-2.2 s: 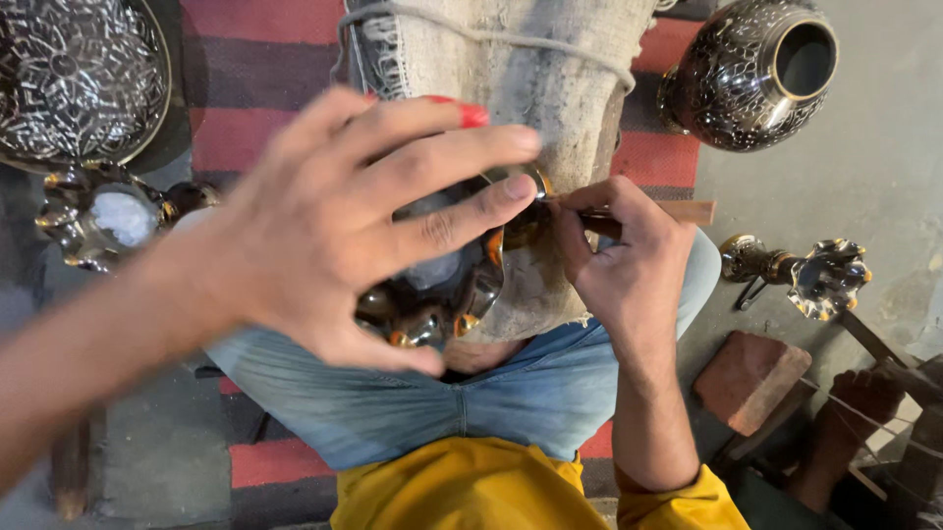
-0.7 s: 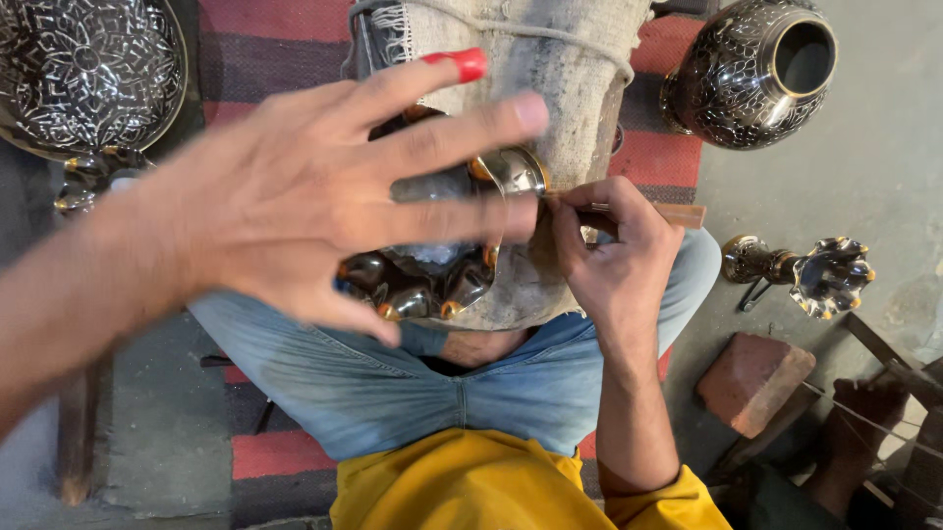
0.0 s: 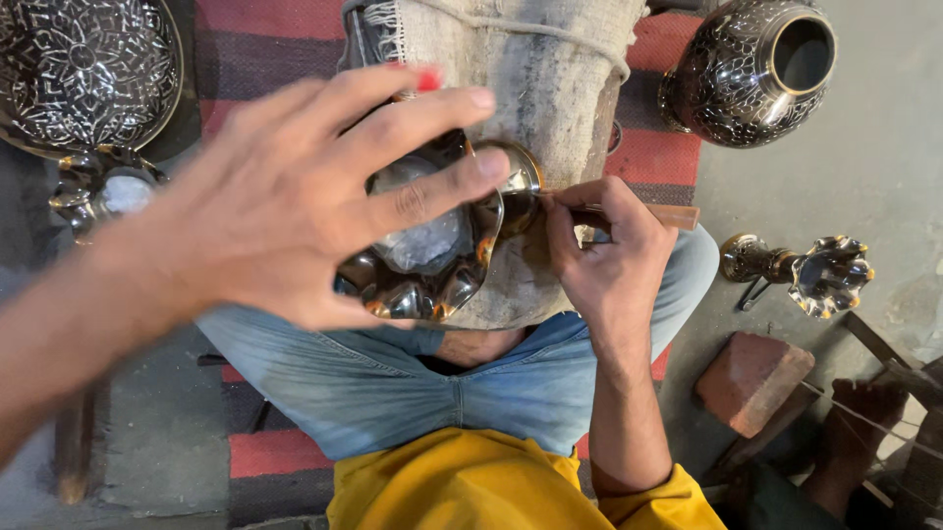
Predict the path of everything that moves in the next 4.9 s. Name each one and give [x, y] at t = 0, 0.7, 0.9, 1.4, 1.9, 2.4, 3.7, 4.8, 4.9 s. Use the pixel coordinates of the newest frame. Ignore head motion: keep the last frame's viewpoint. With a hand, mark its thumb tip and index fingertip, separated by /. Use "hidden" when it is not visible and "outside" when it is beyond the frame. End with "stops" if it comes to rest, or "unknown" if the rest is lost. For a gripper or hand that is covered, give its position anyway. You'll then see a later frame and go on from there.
left hand: [413, 316]/[518, 191] [443, 306]/[532, 176] [410, 251]/[524, 228] [429, 298]/[503, 144] [432, 267]/[520, 207] [443, 278]/[492, 140] [395, 233]/[525, 239] [431, 280]/[509, 200] [441, 300]/[498, 165]

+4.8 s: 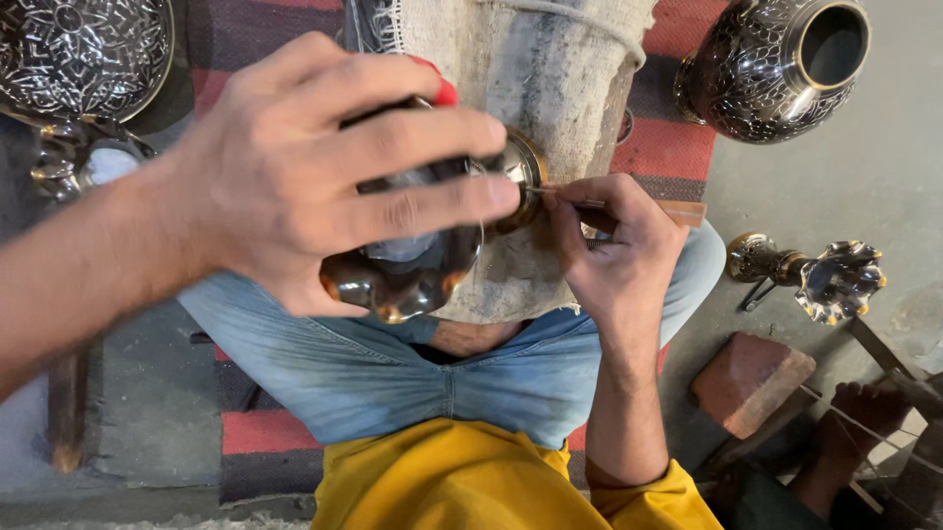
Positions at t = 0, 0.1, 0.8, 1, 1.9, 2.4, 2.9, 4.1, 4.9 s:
black and brass vase with fluted rim: [421, 209] [425, 213] [425, 197] [429, 203] [417, 204] [424, 203] [420, 197] stops
wooden stick with metal engraving scribe: [619, 209] [619, 208] [619, 200] [618, 197] [618, 195] [617, 197] [616, 198] [625, 191] [618, 196]
left hand: [425, 270]/[509, 190] [435, 291]/[500, 151] [445, 261]/[538, 207] [420, 298]/[504, 156] [357, 281]/[502, 225] [437, 288]/[511, 162] [380, 236]/[502, 236] [410, 298]/[506, 120] [446, 288]/[488, 107]
right hand: [559, 198]/[565, 190] [557, 199]/[564, 191] [560, 194]/[566, 186] [558, 192]/[567, 184] [554, 187]/[566, 181] [554, 190]/[562, 185] [555, 188]/[563, 183] stops

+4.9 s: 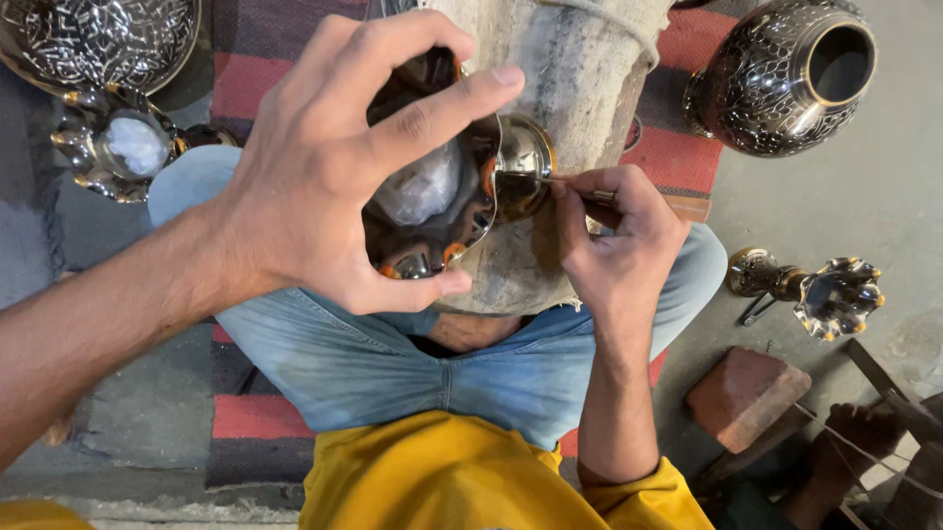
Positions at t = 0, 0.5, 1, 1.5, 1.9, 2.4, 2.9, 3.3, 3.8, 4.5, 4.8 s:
black and brass vase with fluted rim: [436, 174] [437, 173] [432, 187] [432, 194] [433, 195] [432, 194] [427, 189] [429, 192] [419, 197] [431, 202] [432, 201]
wooden stick with metal engraving scribe: [625, 199] [620, 206] [608, 195] [612, 175] [618, 187] [616, 187] [612, 194] [610, 194] [605, 198] [602, 206] [606, 205]
left hand: [452, 273]/[506, 91] [463, 273]/[484, 92] [366, 298]/[497, 197] [418, 289]/[517, 205] [421, 291]/[507, 172] [426, 297]/[502, 142] [426, 315]/[503, 200] [411, 280]/[496, 186] [421, 321]/[497, 233] [432, 292]/[494, 177] [400, 280]/[502, 260]
right hand: [566, 182]/[578, 185] [563, 197]/[572, 192] [531, 198]/[550, 190] [519, 182]/[543, 173] [521, 200]/[541, 191] [517, 193]/[538, 188] [519, 190]/[539, 184] [517, 195]/[537, 189] [511, 191]/[534, 192] stops

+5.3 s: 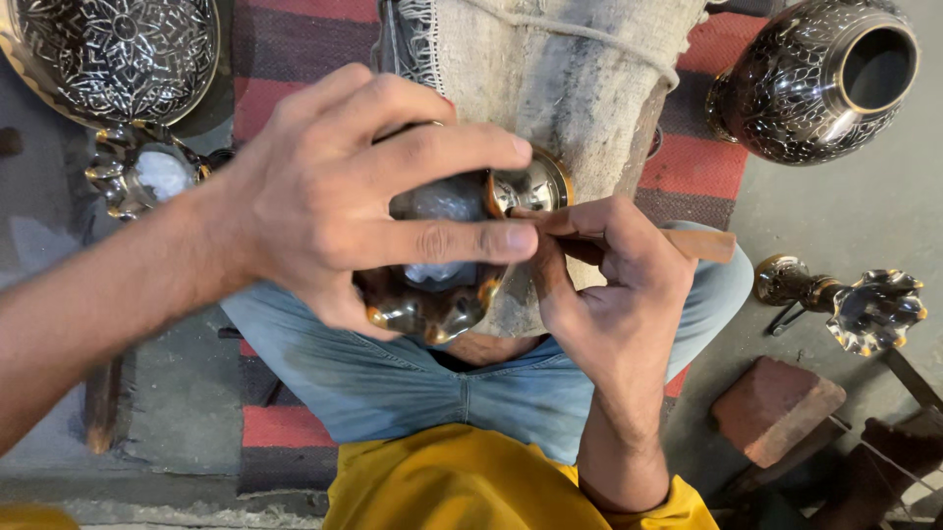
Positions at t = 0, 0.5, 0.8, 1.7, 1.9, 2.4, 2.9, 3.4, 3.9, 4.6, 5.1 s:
left hand: [450, 299]/[537, 244] [402, 249]/[533, 219] [443, 283]/[530, 181] [456, 322]/[530, 233] [414, 262]/[520, 252] [443, 287]/[502, 178] [457, 322]/[545, 223] [465, 296]/[526, 169] [463, 308]/[547, 248] [443, 300]/[511, 176] [447, 277]/[547, 262]

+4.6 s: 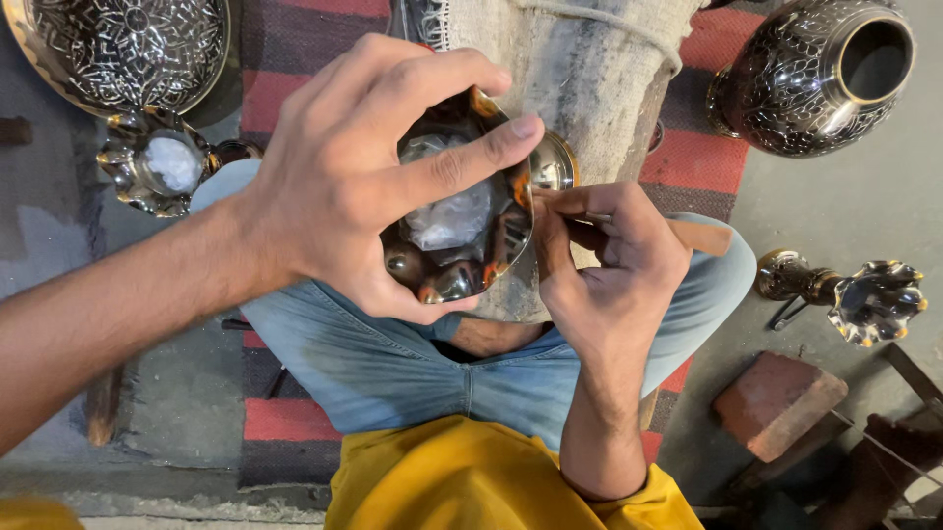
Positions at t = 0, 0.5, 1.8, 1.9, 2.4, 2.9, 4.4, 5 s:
wooden stick with metal engraving scribe: [628, 224] [635, 217] [629, 242] [628, 248] [635, 214] [633, 216] [624, 226] [621, 228]
left hand: [451, 279]/[521, 149] [455, 256]/[555, 235] [483, 267]/[545, 116] [486, 268]/[549, 114] [458, 291]/[534, 187] [451, 280]/[531, 185] [436, 248]/[530, 216] [382, 263]/[511, 144]
right hand: [547, 210]/[563, 204] [547, 205]/[567, 196] [547, 212]/[564, 216] [545, 219]/[562, 223] [562, 200]/[584, 201] [548, 203]/[565, 204] [546, 203]/[565, 207] [540, 206]/[561, 210]

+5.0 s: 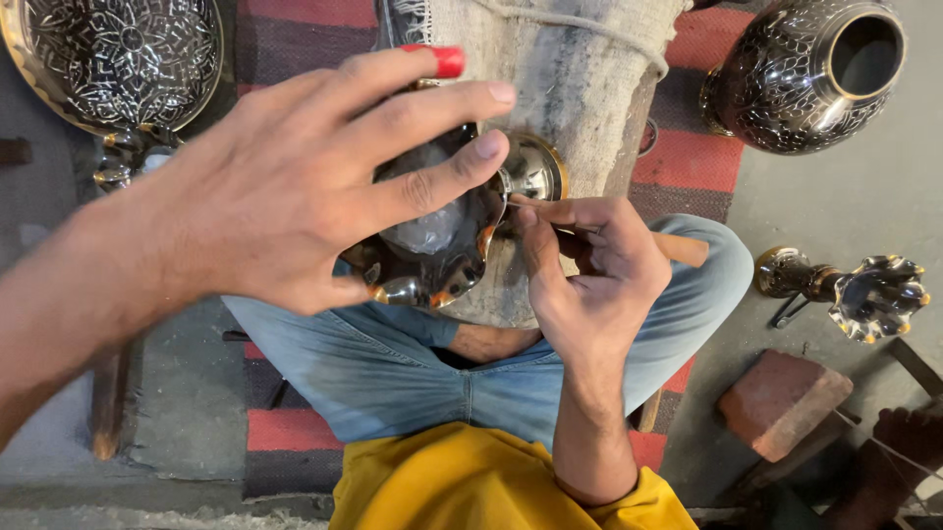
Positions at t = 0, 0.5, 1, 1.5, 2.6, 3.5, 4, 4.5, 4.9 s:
left hand: [375, 273]/[496, 153] [417, 294]/[493, 117] [390, 200]/[502, 208] [385, 254]/[507, 136] [382, 296]/[487, 91] [441, 299]/[543, 199] [450, 331]/[521, 195] [428, 293]/[525, 156] [467, 308]/[511, 116]

